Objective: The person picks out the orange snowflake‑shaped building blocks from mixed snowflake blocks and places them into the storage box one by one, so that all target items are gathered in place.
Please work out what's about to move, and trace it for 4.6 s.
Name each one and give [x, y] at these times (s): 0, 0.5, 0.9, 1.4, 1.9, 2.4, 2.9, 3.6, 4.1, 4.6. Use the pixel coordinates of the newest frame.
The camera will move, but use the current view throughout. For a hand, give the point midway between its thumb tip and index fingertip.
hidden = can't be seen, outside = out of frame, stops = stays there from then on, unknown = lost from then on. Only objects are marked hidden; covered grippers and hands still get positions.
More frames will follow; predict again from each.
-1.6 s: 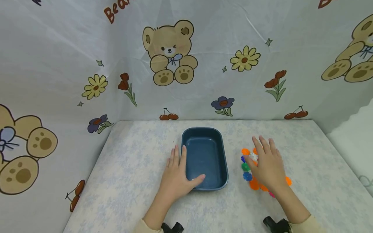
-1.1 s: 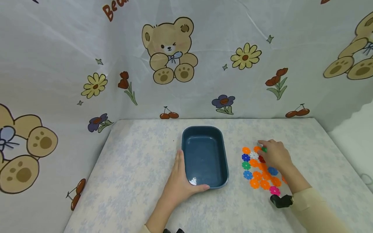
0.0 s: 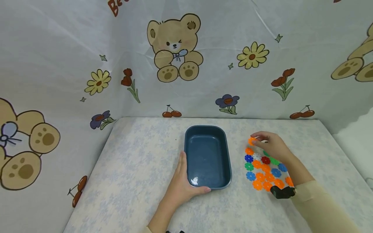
orange snowflake block: [252, 141] [217, 133] [202, 136] [195, 141] stops
orange snowflake block: [249, 151] [249, 151] [249, 151] [249, 151] [249, 151] [249, 151] [249, 151] [249, 151] [246, 144] [217, 141]
right hand: [254, 140] [220, 132] [204, 135] [196, 140] [196, 142] [200, 134] [243, 138] [252, 152] [249, 144] [220, 140]

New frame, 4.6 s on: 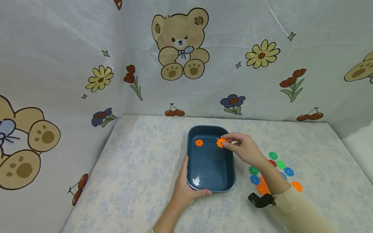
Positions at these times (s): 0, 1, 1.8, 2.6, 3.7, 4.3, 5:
orange snowflake block: [221, 142] [197, 151] stops
orange snowflake block: [262, 168] [262, 168] [262, 168] [262, 168] [265, 168] [228, 152] [199, 160]
right hand: [225, 142] [200, 150] [201, 150] [262, 167] [265, 169] [229, 152] [199, 159]

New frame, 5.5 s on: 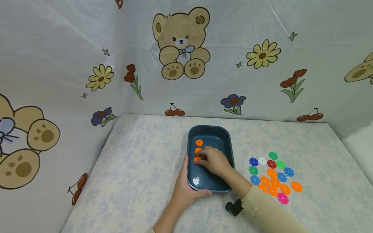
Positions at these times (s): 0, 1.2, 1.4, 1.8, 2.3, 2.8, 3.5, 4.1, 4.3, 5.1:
orange snowflake block: [265, 181] [265, 181] [265, 181] [265, 181] [265, 181] [265, 182] [261, 168] [222, 153] [210, 157] [196, 165]
right hand: [197, 160] [201, 156] [211, 151] [257, 162] [268, 183] [268, 186] [263, 168] [225, 153] [212, 157] [198, 166]

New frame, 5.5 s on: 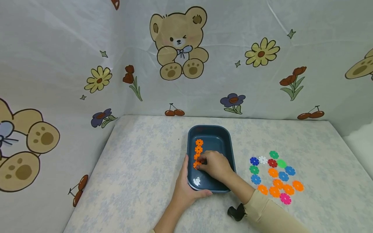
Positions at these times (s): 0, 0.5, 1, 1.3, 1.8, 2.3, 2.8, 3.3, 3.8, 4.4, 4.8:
orange snowflake block: [274, 192] [274, 192] [274, 192] [274, 192] [274, 193] [276, 191] [250, 165] [209, 167] [198, 176] stops
right hand: [199, 165] [203, 160] [252, 166] [267, 189] [274, 195] [275, 193] [253, 165] [211, 166] [198, 178] [199, 178] [204, 169]

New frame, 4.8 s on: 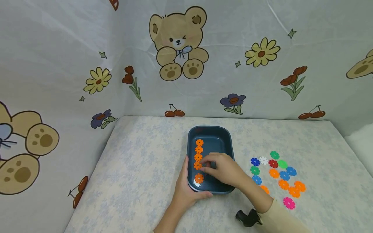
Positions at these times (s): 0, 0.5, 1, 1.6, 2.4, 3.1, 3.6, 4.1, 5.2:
orange snowflake block: [265, 190] [265, 190] [263, 190] [259, 175] [216, 143] [211, 143] stops
right hand: [204, 170] [258, 180] [267, 194] [263, 174] [218, 142] [211, 140] [211, 137] [260, 146] [275, 177]

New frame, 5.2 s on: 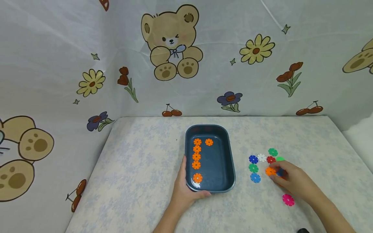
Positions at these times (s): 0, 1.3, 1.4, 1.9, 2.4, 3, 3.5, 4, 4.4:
orange snowflake block: [270, 172] [239, 153] [234, 151] [214, 149] [210, 151] stops
right hand: [273, 175] [241, 154] [236, 152] [217, 152] [212, 153] [213, 155] [211, 152] [266, 163] [287, 186]

